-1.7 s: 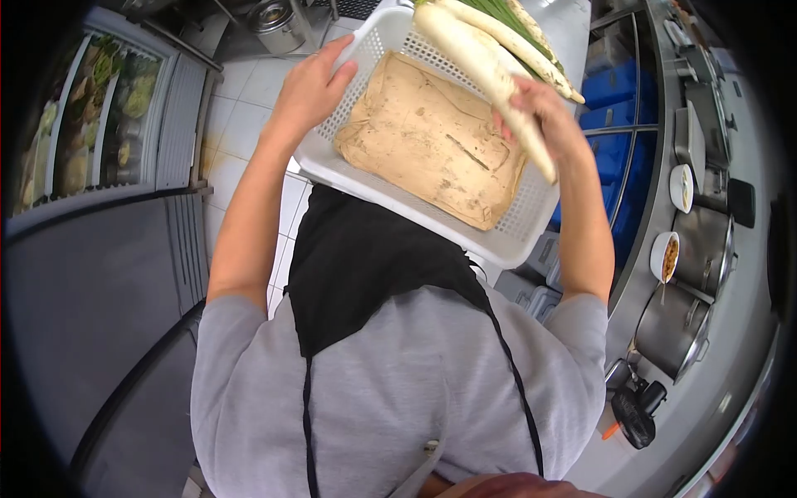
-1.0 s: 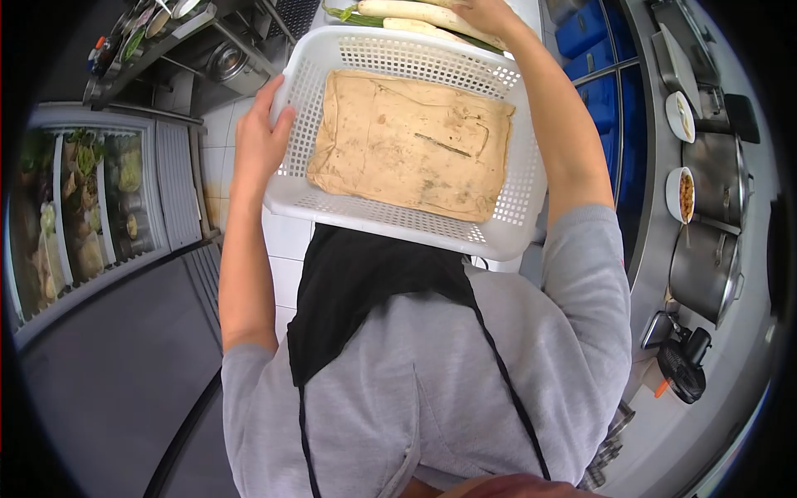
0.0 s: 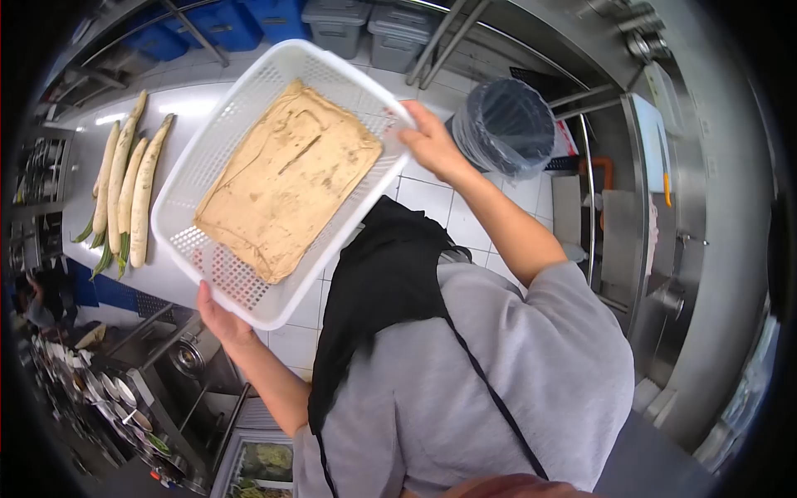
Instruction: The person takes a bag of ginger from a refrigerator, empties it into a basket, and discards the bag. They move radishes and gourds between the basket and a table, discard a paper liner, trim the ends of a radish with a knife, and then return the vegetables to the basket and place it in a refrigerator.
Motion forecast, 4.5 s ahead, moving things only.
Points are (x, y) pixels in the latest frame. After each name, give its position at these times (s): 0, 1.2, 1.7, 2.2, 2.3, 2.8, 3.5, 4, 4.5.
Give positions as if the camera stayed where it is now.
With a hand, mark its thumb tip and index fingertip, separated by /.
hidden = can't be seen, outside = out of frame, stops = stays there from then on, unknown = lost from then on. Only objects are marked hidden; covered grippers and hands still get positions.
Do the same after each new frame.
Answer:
white perforated plastic basket: (284, 182) (496, 109) (526, 103) (586, 137) (586, 140) (596, 130) (579, 115) (583, 116) (571, 116)
brown paper liner: (289, 181) (454, 118) (471, 110) (505, 137) (510, 141) (532, 161) (523, 149) (524, 129) (543, 81)
left hand: (205, 282)/(211, 255) (476, 108)/(431, 94) (532, 108)/(480, 79) (592, 167)/(588, 121) (590, 173)/(589, 127) (598, 157)/(594, 115) (582, 153)/(592, 115) (587, 145)/(589, 104) (577, 140)/(567, 99)
right hand: (402, 136)/(389, 113) (469, 138)/(462, 124) (486, 119)/(474, 114) (561, 132)/(552, 127) (562, 137)/(552, 132) (566, 150)/(557, 150) (550, 149)/(544, 143) (566, 143)/(563, 138) (597, 95)/(593, 84)

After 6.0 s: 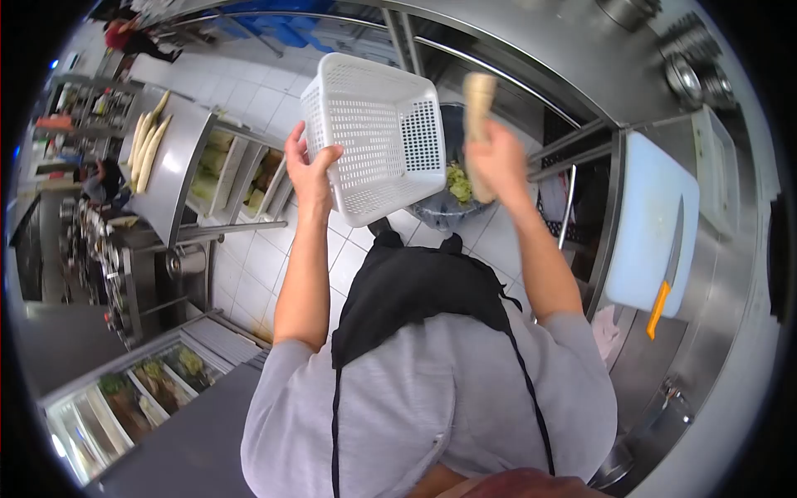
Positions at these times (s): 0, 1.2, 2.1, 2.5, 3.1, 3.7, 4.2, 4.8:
white perforated plastic basket: (376, 139) (326, 155) (175, 150) (165, 161) stops
brown paper liner: (478, 131) (415, 138) (484, 169) (460, 153) (409, 184) (411, 196) (420, 169) (441, 183)
left hand: (337, 149)/(304, 126) (260, 186)/(270, 173) (155, 208)/(162, 193) (193, 187)/(204, 183) (395, 192)/(395, 191) (390, 186)/(391, 185) (403, 190)/(409, 184) (405, 164)/(410, 155)
right hand: (471, 145)/(477, 131) (486, 146)/(477, 140) (507, 173)/(511, 166) (476, 145)/(480, 140) (464, 205)/(463, 203) (422, 180)/(429, 175) (435, 190)/(437, 188) (465, 165)/(457, 159)

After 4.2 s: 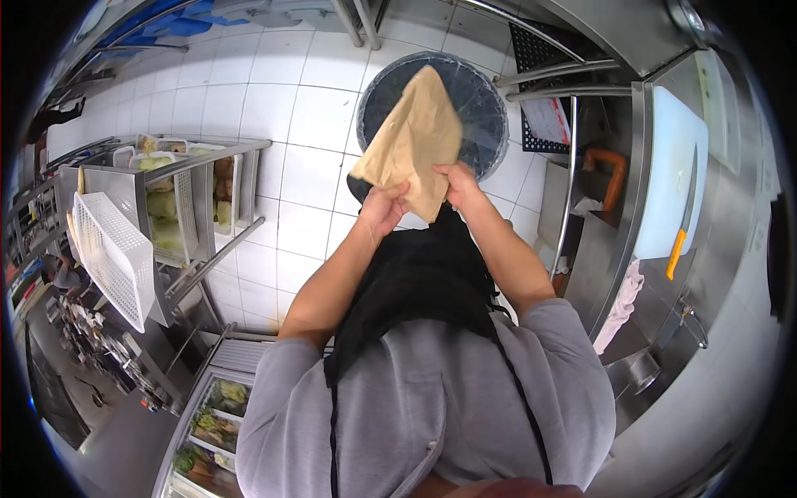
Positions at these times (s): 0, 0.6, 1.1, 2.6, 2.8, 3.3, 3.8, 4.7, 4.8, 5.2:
brown paper liner: (411, 143) (447, 163) (385, 178) (434, 173) (449, 157) (420, 160) (422, 157) (175, 271) (151, 261) (104, 278)
left hand: (402, 181)/(405, 168) (397, 150)/(395, 132) (356, 170)/(355, 164) (399, 173)/(384, 148) (430, 175)/(415, 149) (392, 163)/(399, 155) (410, 156)/(414, 143) (183, 312)/(178, 283) (163, 318)/(162, 294) (153, 309)/(155, 312)
right hand: (434, 163)/(433, 156) (473, 137)/(459, 129) (432, 172)/(439, 169) (476, 136)/(471, 132) (473, 144)/(475, 139) (473, 157)/(488, 114) (458, 190)/(459, 150) (169, 247)/(167, 189) (120, 255)/(119, 205) (59, 271)/(58, 246)

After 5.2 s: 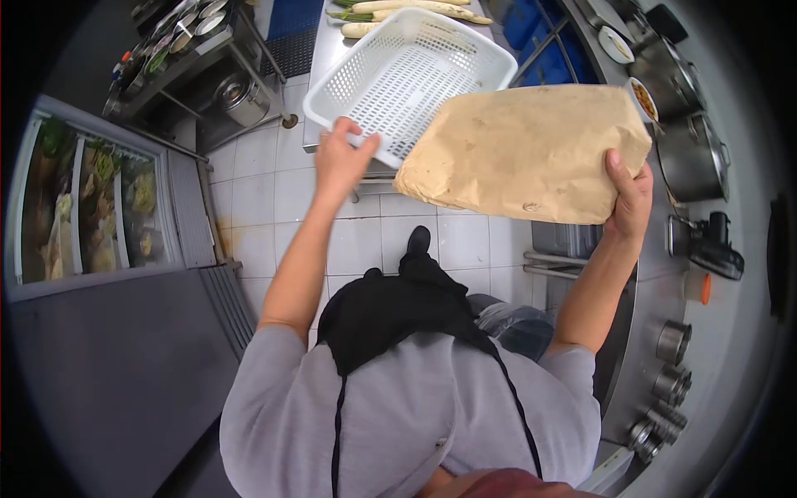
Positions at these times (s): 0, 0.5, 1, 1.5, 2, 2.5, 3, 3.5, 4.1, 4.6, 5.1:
white perforated plastic basket: (408, 85) (372, 86) (384, 87) stops
brown paper liner: (526, 152) (464, 35) (386, 65) (398, 68) (393, 80) stops
left hand: (371, 138)/(355, 134) (297, 98)/(297, 79) (324, 74)/(323, 56) (333, 99)/(341, 70) (354, 127)/(364, 76) (330, 135)/(358, 80) (333, 128)/(358, 78) (329, 109)/(343, 68) (323, 72)/(326, 65) (324, 81)/(322, 63) (328, 141)/(341, 83)
right hand: (611, 154)/(603, 134) (512, 9)/outside (459, 58)/(467, 55) (448, 71)/(442, 35) (420, 109)/(401, 68) (449, 118)/(412, 77) (419, 61)/(416, 54) (423, 53)/(421, 47) (427, 52)/(426, 49) (427, 55)/(422, 42) (444, 125)/(418, 77)

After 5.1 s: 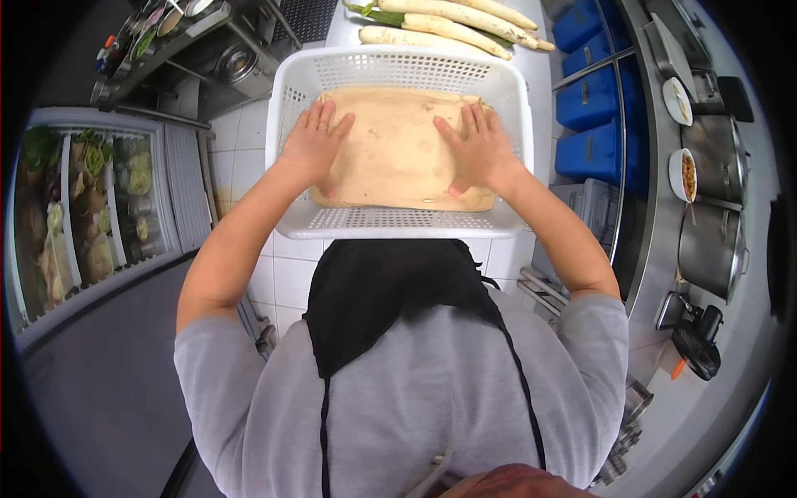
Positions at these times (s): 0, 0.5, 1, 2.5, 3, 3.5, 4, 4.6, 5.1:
long white radish with green stub: (455, 14) (455, 14) (438, 4) (383, 118) (411, 115) stops
long white radish: (492, 7) (492, 7) outside (381, 92) (412, 90) stops
curved blemished white radish: hidden outside outside outside outside outside outside (394, 79) (406, 148)
short white radish: (456, 31) (456, 31) (456, 31) (456, 31) (456, 31) (456, 31) (456, 31) (456, 31) (432, 24)
left hand: (325, 192)/(347, 115) (330, 176)/(347, 105) (336, 176)/(359, 103) (360, 185)/(365, 171) (365, 125)/(380, 80) (362, 128)/(376, 82) (347, 132)/(356, 73) (349, 99)/(351, 82) (355, 169)/(356, 146)
right hand: (462, 190)/(445, 121) (472, 188)/(464, 125) (482, 42)/(478, 30) (440, 122)/(427, 88) (500, 15)/(495, 11) (516, 24)/(508, 16) (534, 8)/(532, 6) (463, 144)/(455, 115) (448, 31)/(442, 17)

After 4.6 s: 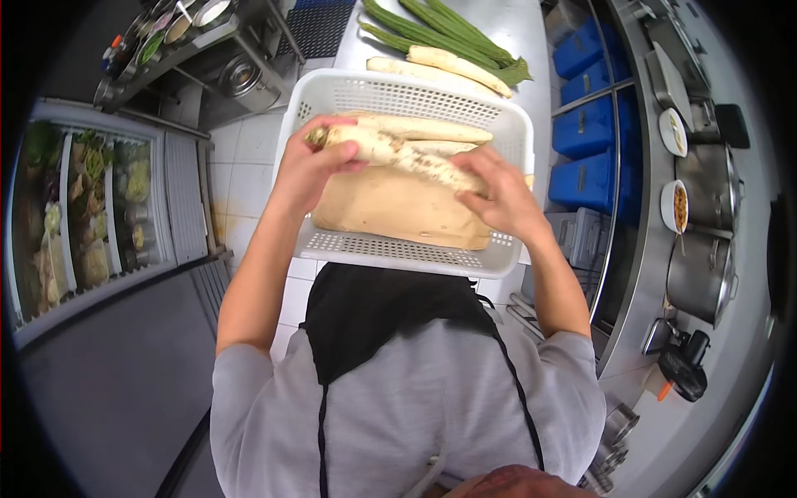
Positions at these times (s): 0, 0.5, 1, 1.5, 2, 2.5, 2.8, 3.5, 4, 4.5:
curved blemished white radish: (411, 158) (411, 203) (397, 205) (392, 210) (325, 202) (254, 177) (240, 186) (467, 359) (538, 451) (502, 460)
short white radish: (461, 68) (439, 58) (437, 93) (410, 176) (410, 176) (410, 176) (410, 176) hidden hidden hidden
thick white radish: (430, 75) (430, 75) (430, 75) (405, 67) (415, 32) (371, 186) (364, 204) (415, 222) stops
left hand: (356, 142)/(358, 122) (357, 206)/(359, 182) (365, 217)/(367, 198) (350, 219)/(358, 197) (319, 221)/(326, 186) (209, 244)/(207, 203) (218, 231)/(220, 193) (366, 223)/(388, 183) (471, 368)/(485, 348) (459, 379)/(470, 370)
right hand: (464, 191)/(458, 163) (454, 67)/(449, 51) (453, 107)/(438, 72) (432, 80)/(429, 72) (436, 53)/(440, 27) (410, 195)/(402, 164) (414, 195)/(415, 182) (502, 258)/(524, 234) (512, 385)/(507, 376) (487, 420)/(474, 417)

